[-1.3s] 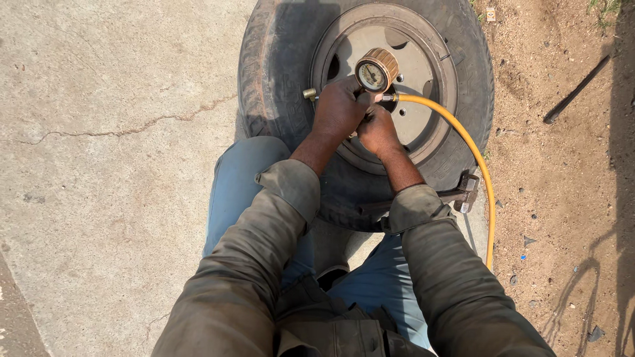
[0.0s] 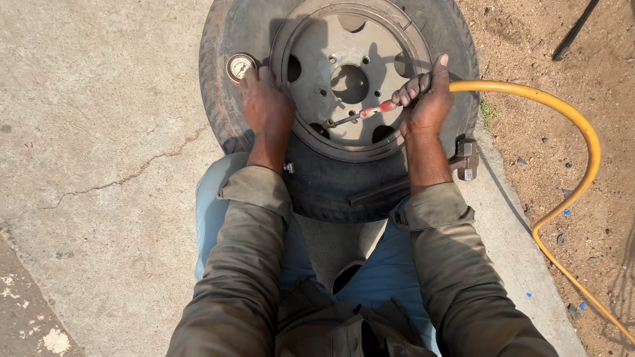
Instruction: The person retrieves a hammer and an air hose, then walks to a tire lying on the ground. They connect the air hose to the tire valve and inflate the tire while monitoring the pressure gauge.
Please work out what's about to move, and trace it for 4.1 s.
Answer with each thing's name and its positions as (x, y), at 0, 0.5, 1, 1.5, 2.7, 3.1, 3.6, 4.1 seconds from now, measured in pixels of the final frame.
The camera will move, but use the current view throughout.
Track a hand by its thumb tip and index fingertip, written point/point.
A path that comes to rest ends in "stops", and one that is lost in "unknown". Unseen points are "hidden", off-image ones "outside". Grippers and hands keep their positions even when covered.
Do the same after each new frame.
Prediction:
tire pressure gauge with red handle: (243, 71) (251, 92) stops
yellow air hose with inflator nozzle: (471, 86) (452, 92) (429, 89) (420, 99) (426, 112) (439, 113) (470, 90) (451, 90)
left hand: (286, 89)/(269, 83) (324, 127)/(318, 127) (321, 130)/(313, 124) (323, 128)/(319, 127) (322, 126)/(315, 122) (321, 123)/(316, 120) (338, 140)/(325, 134) (353, 162)/(340, 150)
right hand: (451, 57)/(431, 93) (422, 64)/(405, 94) (389, 66)/(390, 98) (388, 77)/(385, 105) (399, 85)/(386, 111) (408, 90)/(393, 112) (457, 99)/(433, 109) (410, 174)/(433, 186)

